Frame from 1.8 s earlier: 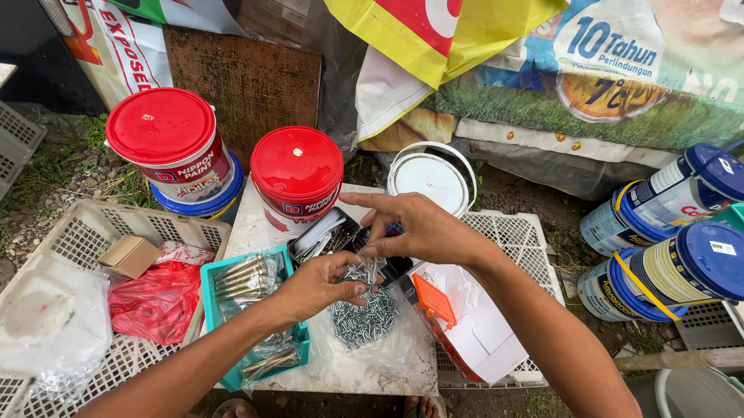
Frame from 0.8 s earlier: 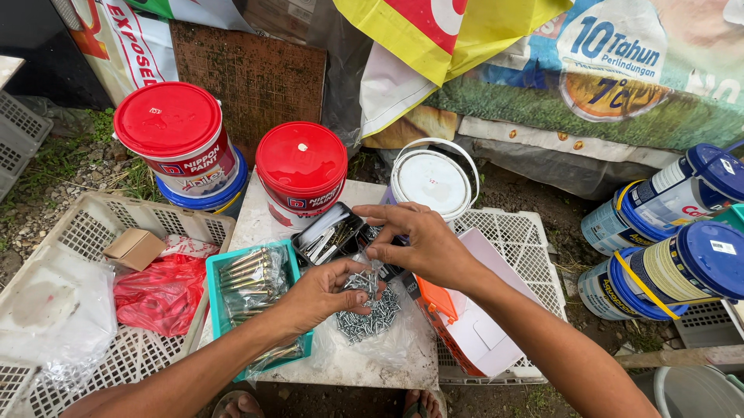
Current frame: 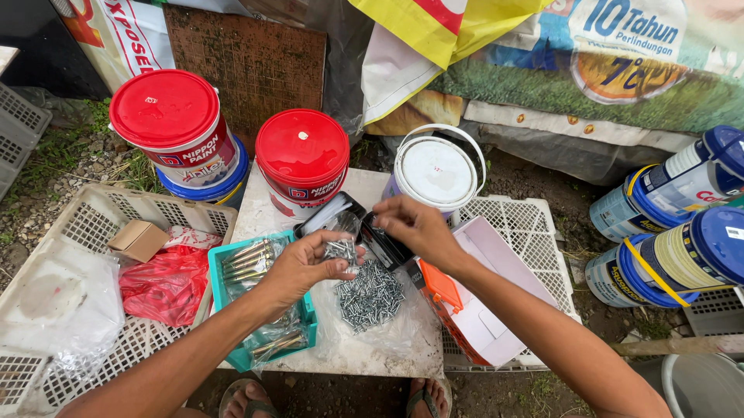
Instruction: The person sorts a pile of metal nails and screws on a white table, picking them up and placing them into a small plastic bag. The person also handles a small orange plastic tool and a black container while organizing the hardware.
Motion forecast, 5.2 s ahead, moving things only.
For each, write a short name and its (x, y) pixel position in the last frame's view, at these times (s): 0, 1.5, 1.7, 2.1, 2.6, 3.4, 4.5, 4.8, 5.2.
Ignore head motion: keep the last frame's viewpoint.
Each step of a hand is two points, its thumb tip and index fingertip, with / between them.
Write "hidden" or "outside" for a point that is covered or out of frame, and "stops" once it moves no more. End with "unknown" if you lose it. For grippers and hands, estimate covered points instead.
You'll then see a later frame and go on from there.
small clear plastic bag of screws: (342, 250) (349, 257) (359, 262) (364, 268) (364, 261) (341, 256) (353, 259) (357, 264) (365, 276)
left hand: (349, 264)/(353, 237) (355, 271)/(362, 245) (364, 278)/(372, 250) (370, 284)/(378, 257) (366, 278)/(375, 254) (346, 266)/(351, 240) (358, 276)/(363, 247) (363, 278)/(368, 249) (371, 284)/(375, 256)
right hand: (382, 224)/(373, 209) (388, 226)/(387, 220) (377, 238)/(381, 237) (370, 250)/(377, 249) (374, 225)/(371, 220) (360, 287)/(363, 282) (364, 234)/(367, 223) (368, 255)/(374, 250) (367, 267)/(369, 269)

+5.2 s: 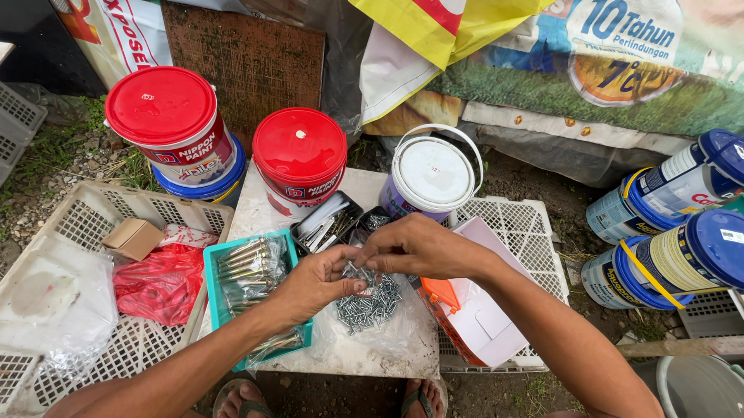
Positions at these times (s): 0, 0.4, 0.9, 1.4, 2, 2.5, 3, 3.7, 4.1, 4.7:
small clear plastic bag of screws: (360, 274) (356, 264) (340, 256) (345, 256) (346, 256) (363, 279) (361, 270) (336, 252) (335, 252) (347, 257)
left hand: (367, 282)/(371, 254) (363, 269)/(369, 249) (350, 266)/(351, 241) (352, 267)/(354, 241) (353, 271)/(356, 242) (365, 293)/(376, 272) (359, 279)/(369, 259) (344, 263)/(348, 235) (345, 265)/(349, 239) (347, 263)/(354, 237)
right hand: (362, 265)/(364, 266) (368, 266)/(378, 261) (385, 228)/(383, 216) (367, 288)/(369, 289) (382, 214)/(383, 212) (374, 268)/(376, 268) (364, 263)/(373, 260) (381, 305)/(379, 293) (374, 294)/(375, 295) (370, 272)/(369, 265)

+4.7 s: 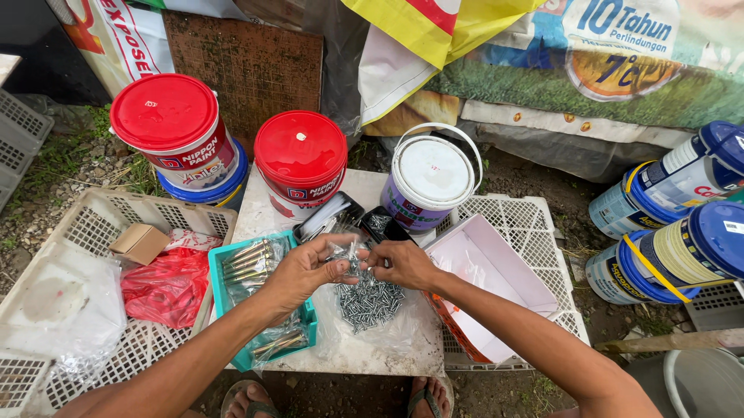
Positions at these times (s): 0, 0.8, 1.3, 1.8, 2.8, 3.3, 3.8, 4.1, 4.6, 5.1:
small clear plastic bag of screws: (349, 257) (357, 269) (355, 273) (344, 266) (342, 257) (327, 250) stops
left hand: (349, 262)/(355, 237) (365, 287)/(370, 252) (363, 286)/(370, 252) (350, 270)/(356, 247) (349, 268)/(355, 253) (337, 263)/(336, 239) (341, 260)/(341, 237) (338, 262)/(338, 238) stops
right hand: (372, 272)/(371, 265) (357, 262)/(354, 253) (353, 270)/(351, 265) (347, 284)/(341, 265) (348, 265)/(339, 256) (374, 285)/(374, 273) (373, 297)/(372, 294) (373, 294)/(373, 289) (368, 266)/(369, 262) (374, 234)/(377, 230)

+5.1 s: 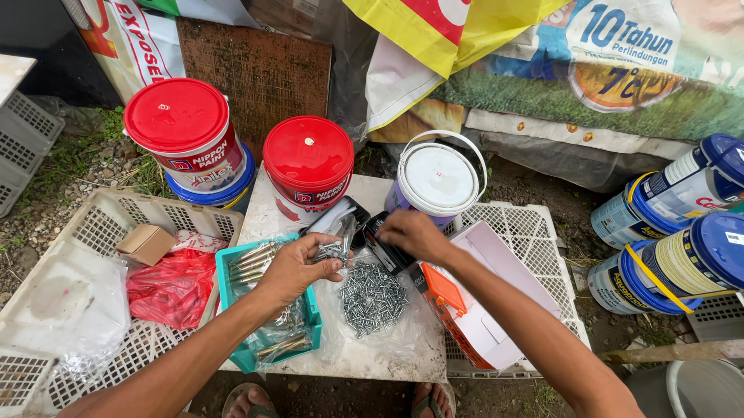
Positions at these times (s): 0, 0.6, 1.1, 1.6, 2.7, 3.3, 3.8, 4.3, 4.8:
small clear plastic bag of screws: (334, 248) (360, 268) (357, 268) (336, 247) (332, 244) (349, 261) (339, 255) (326, 237) (330, 240)
left hand: (341, 264)/(341, 241) (364, 287)/(369, 259) (366, 286)/(370, 257) (347, 256)/(348, 240) (342, 262)/(339, 234) (356, 280)/(357, 249) (358, 270)/(357, 242) (337, 250)/(333, 225) (342, 253)/(340, 230)
right hand: (379, 237)/(382, 234) (379, 255)/(383, 246) (372, 276)/(369, 252) (390, 262)/(384, 254) (375, 240)/(375, 234) (353, 245)/(359, 240) (351, 260)/(341, 251) (369, 301)/(365, 281) (368, 314)/(366, 300)

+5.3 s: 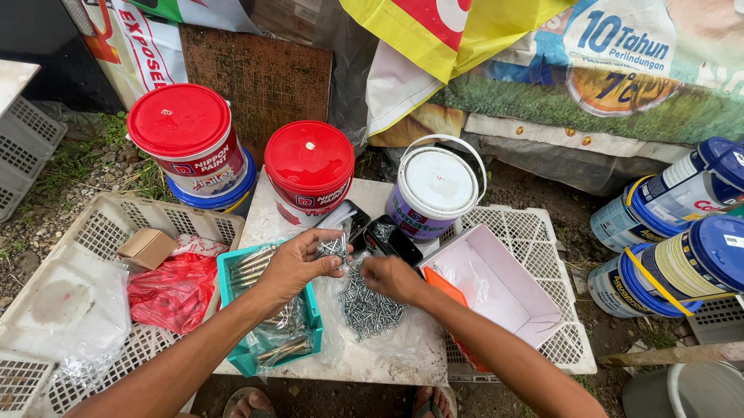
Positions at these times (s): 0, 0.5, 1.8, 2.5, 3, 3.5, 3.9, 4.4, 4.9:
small clear plastic bag of screws: (334, 246) (345, 257) (339, 251) (341, 251) (341, 253) (341, 250) (332, 249) (331, 254) (338, 256)
left hand: (343, 260)/(343, 233) (350, 276)/(353, 246) (349, 264)/(348, 237) (350, 261)/(352, 241) (353, 269)/(354, 241) (346, 268)/(341, 245) (341, 262)/(336, 241) (341, 266)/(339, 244) (340, 277)/(342, 251)
right hand: (368, 282)/(365, 275) (362, 243)/(359, 220) (348, 263)/(345, 244) (346, 260)/(341, 247) (347, 257)/(345, 255) (362, 220)/(349, 215) (377, 314)/(367, 297) (368, 281)/(368, 280) (371, 225)/(368, 209)

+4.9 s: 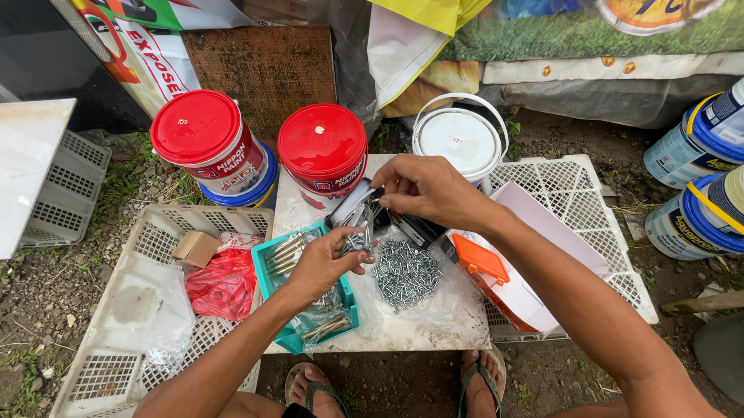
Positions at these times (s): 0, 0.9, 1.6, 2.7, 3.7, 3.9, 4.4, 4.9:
small clear plastic bag of screws: (358, 237) (367, 246) (344, 229) (356, 231) (357, 233) (359, 228) stops
left hand: (364, 256)/(364, 230) (377, 261)/(375, 234) (352, 236)/(346, 219) (364, 247)/(362, 223) (364, 246)/(360, 218) (366, 240)/(361, 216) (347, 216)/(352, 218) (344, 218)/(344, 189)
right hand: (383, 201)/(378, 186) (379, 229)/(362, 216) (405, 249)/(399, 237) (378, 184)/(383, 182) (359, 222)/(362, 219) (361, 214)/(362, 205) (350, 212)/(353, 207) (359, 207)/(359, 201)

